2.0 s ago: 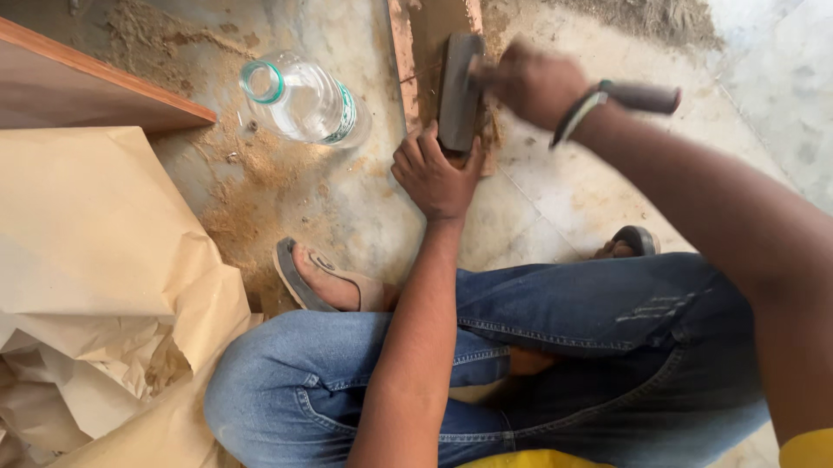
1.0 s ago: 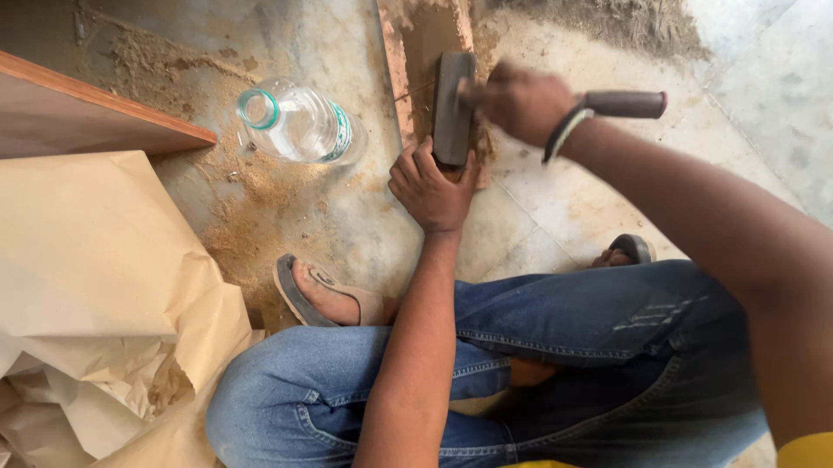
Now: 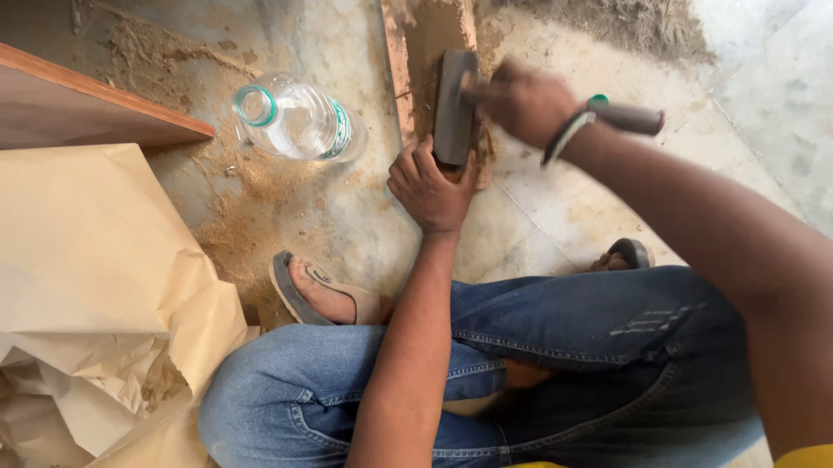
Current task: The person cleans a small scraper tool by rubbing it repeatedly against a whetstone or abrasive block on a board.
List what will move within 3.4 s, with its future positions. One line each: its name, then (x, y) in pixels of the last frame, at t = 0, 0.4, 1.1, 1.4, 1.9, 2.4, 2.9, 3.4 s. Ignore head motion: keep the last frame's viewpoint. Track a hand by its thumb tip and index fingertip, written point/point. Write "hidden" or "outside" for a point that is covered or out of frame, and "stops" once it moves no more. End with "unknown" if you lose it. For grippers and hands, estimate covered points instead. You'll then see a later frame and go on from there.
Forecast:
metal scraper with dark handle: (601, 113) (596, 100) (603, 100) (604, 105) (588, 154) (605, 106) (588, 151) (596, 109)
right hand: (478, 125)/(457, 101) (478, 113)/(463, 90) (488, 105)/(470, 80) (486, 110)/(471, 86) (477, 140)/(463, 117) (489, 113)/(473, 90) (470, 139)/(453, 119) (477, 114)/(460, 95)

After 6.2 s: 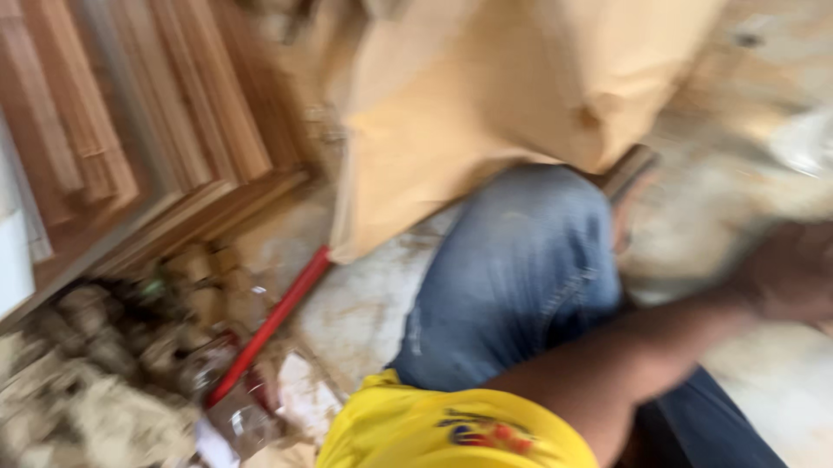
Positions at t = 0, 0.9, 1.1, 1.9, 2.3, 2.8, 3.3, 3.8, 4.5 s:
left hand: outside (801, 293)/(781, 235) (791, 287)/(777, 235) (798, 287)/(783, 229) (789, 284)/(780, 230) (788, 285)/(775, 230) (792, 289)/(775, 231) (786, 286)/(775, 231) (791, 284)/(783, 230)
right hand: (806, 237)/(811, 245) (800, 295)/(816, 262) outside (796, 286)/(818, 253) (788, 282)/(808, 249) outside (793, 284)/(805, 253) outside outside

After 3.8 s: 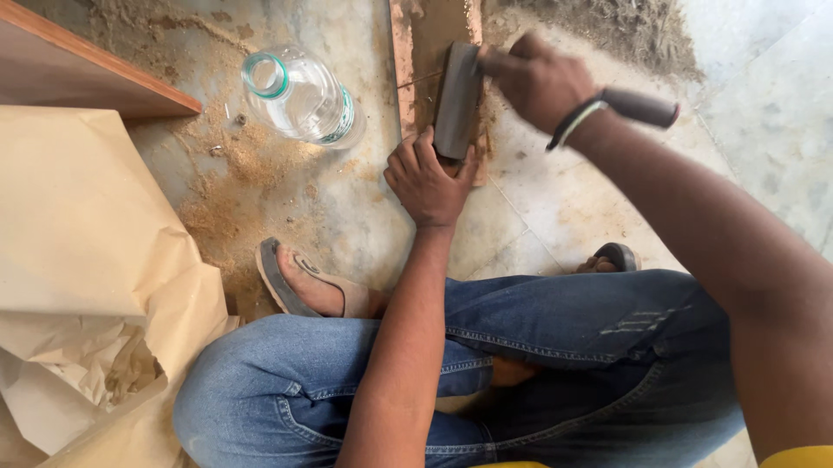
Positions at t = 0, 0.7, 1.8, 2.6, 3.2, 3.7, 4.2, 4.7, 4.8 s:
metal scraper with dark handle: (612, 100) (608, 113) (588, 146) (597, 106) (595, 143) (611, 98) (589, 141) (609, 103) (587, 141)
right hand: (496, 77)/(484, 53) (486, 105)/(472, 80) (477, 132)/(460, 111) (485, 115)/(465, 89) (481, 124)/(464, 99) (489, 93)/(473, 66) (472, 134)/(453, 106) (486, 99)/(471, 72) (472, 140)/(456, 112)

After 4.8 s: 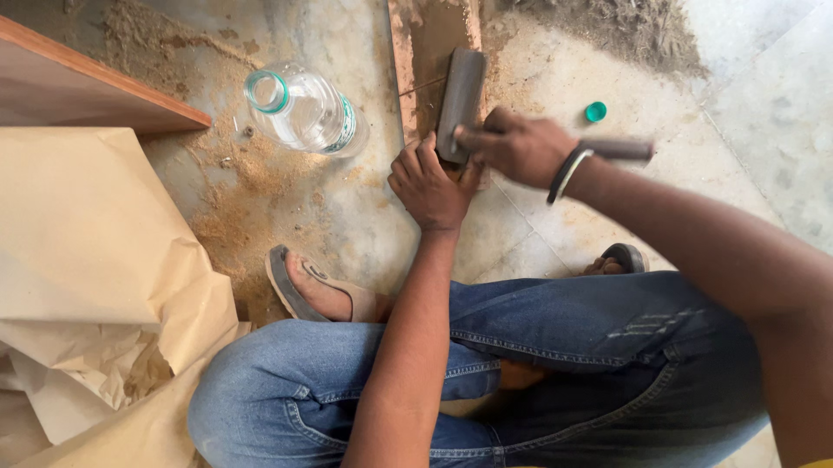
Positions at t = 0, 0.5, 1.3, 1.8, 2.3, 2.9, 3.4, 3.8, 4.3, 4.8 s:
metal scraper with dark handle: (591, 147) (608, 109) (625, 102) (597, 143) (608, 106) (593, 128) (620, 102) (619, 120) (588, 141) (649, 110)
right hand: (476, 148)/(459, 121) (496, 108)/(473, 90) (502, 101)/(484, 80) (483, 137)/(459, 119) (491, 104)/(475, 79) (476, 124)/(456, 102) (500, 82)/(485, 59) (497, 104)/(483, 79) (478, 130)/(454, 115) (527, 87)/(514, 67)

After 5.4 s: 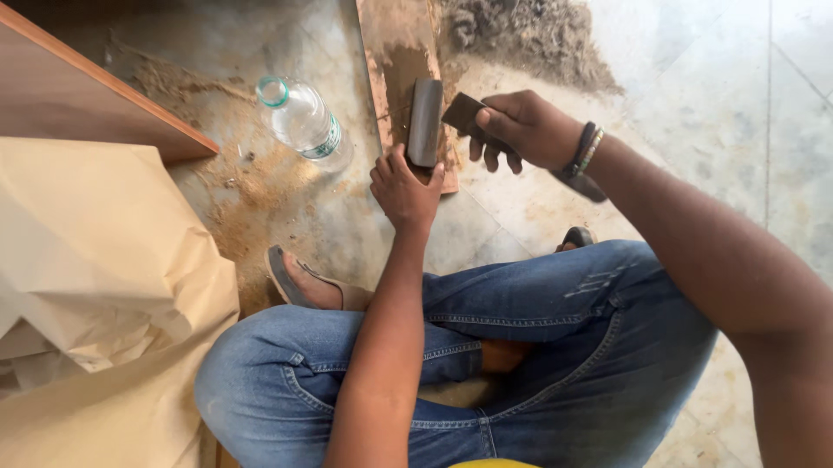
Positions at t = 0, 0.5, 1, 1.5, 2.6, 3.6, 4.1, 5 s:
metal scraper with dark handle: (495, 133) (501, 179) (492, 186) (486, 188) (493, 187) (491, 194) (497, 184) (498, 153)
left hand: (442, 168)/(401, 146) (418, 152)/(432, 136) (460, 179)/(461, 132) (455, 168)/(449, 139) (453, 156)/(450, 157) (452, 155)/(448, 161) (429, 149)/(450, 147) (414, 149)/(442, 149)
right hand: (474, 115)/(477, 139) (491, 140)/(468, 170) (487, 150)/(472, 188) (476, 157)/(460, 185) (484, 155)/(461, 179) (480, 162)/(455, 185) (490, 140)/(448, 165) (463, 177)/(465, 122)

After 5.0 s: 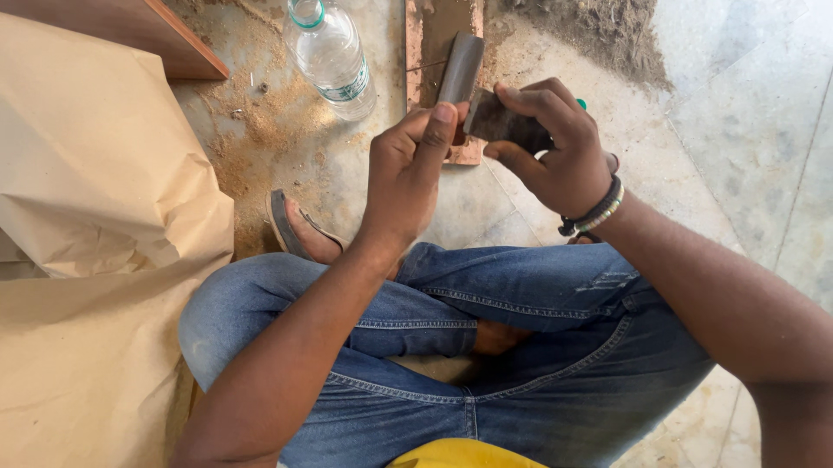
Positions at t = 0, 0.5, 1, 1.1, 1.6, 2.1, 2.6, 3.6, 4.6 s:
metal scraper with dark handle: (531, 134) (606, 139) (590, 117) (588, 101) (587, 125) (589, 120) (583, 111) (585, 115) (584, 99)
left hand: (444, 112)/(472, 118) (485, 146)/(434, 101) (480, 118)/(439, 95) (478, 119)/(438, 95) (474, 117)/(435, 97) (471, 118)/(433, 98) stops
right hand: (487, 154)/(503, 92) (497, 117)/(496, 75) (483, 118)/(471, 93) (485, 86)/(482, 63) (487, 116)/(476, 98) (487, 86)/(480, 72) (484, 101)/(469, 77) (477, 102)/(466, 85) (477, 85)/(471, 69)

